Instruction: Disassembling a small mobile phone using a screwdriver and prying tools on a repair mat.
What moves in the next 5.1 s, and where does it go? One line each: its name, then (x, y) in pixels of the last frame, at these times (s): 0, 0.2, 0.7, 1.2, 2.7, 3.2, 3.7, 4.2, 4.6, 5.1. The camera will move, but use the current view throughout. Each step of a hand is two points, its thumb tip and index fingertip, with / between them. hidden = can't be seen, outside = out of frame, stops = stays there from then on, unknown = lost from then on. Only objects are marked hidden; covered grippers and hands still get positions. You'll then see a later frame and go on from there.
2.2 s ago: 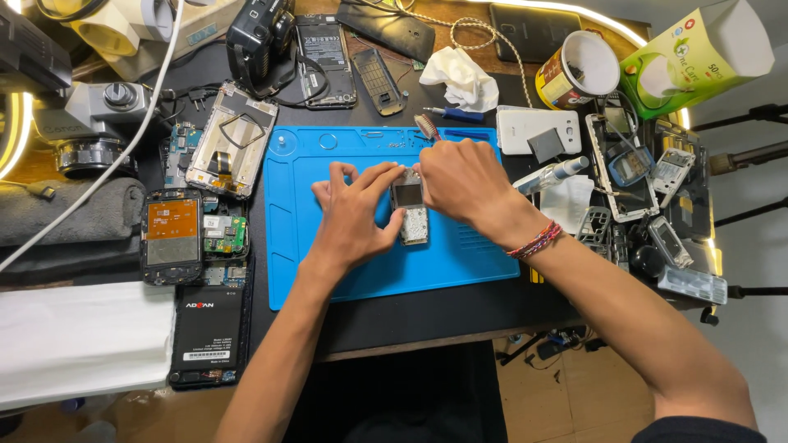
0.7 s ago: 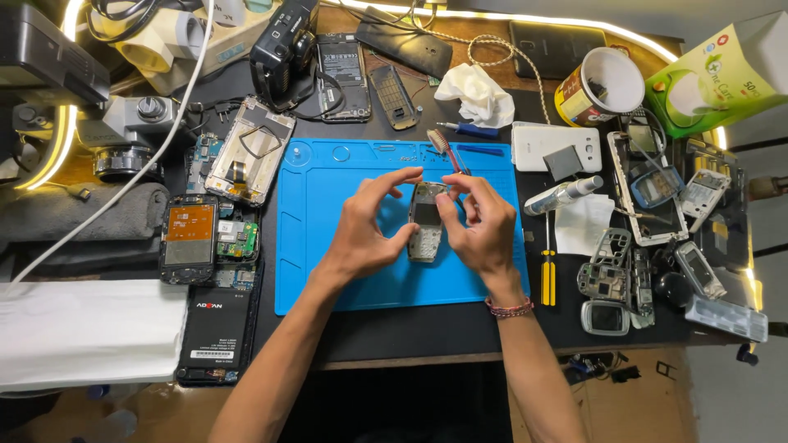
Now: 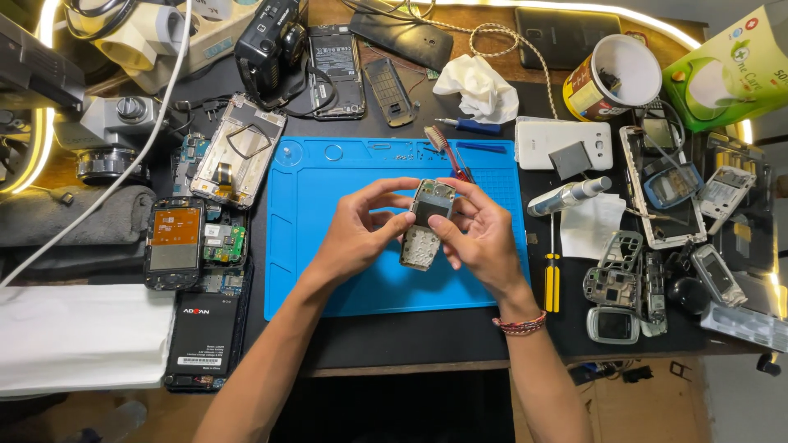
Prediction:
small silver keypad phone without its cover: (426, 224) (425, 224) (425, 228) (430, 230) (429, 232) (431, 233) (429, 233) (428, 239) stops
left hand: (414, 216)/(418, 182) (409, 216)/(416, 183) (412, 218)/(418, 185) (418, 221)/(422, 189) (416, 235)/(419, 192) (419, 238)/(421, 192) (420, 236)/(422, 190) (419, 243)/(423, 196) stops
right hand: (430, 220)/(437, 180) (451, 207)/(439, 179) (451, 205)/(437, 182) (436, 202)/(439, 185) (452, 207)/(437, 186) (416, 223)/(433, 190) (435, 228)/(435, 192) (427, 241)/(433, 200) (422, 237)/(426, 200) (436, 242)/(431, 190)

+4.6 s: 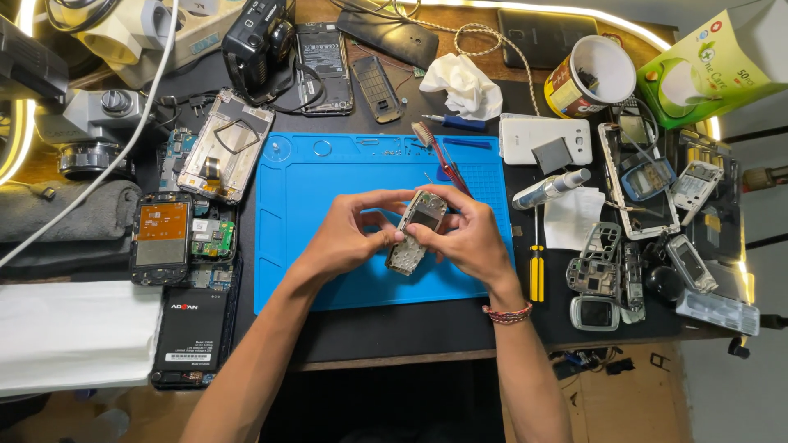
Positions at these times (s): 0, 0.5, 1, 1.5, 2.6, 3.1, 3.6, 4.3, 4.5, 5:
small silver keypad phone without its cover: (415, 233) (415, 230) (415, 230) (419, 229) (421, 225) (419, 219) (405, 200) (389, 205) (389, 202) (379, 211)
left hand: (406, 235)/(412, 190) (404, 233)/(410, 187) (403, 232)/(409, 187) (413, 236)/(414, 193) (408, 229)/(411, 182) (405, 224)/(406, 174) (389, 210)/(381, 158) (372, 208)/(372, 156) (370, 206)/(371, 154) (383, 217)/(389, 164)
right hand: (412, 229)/(415, 193) (426, 233)/(420, 183) (452, 207)/(425, 182) (439, 218)/(422, 184) (415, 203)/(436, 191) (443, 185)/(431, 180) (421, 204)/(425, 170) (384, 244)/(410, 174) (385, 238)/(413, 171) (380, 244)/(386, 227)

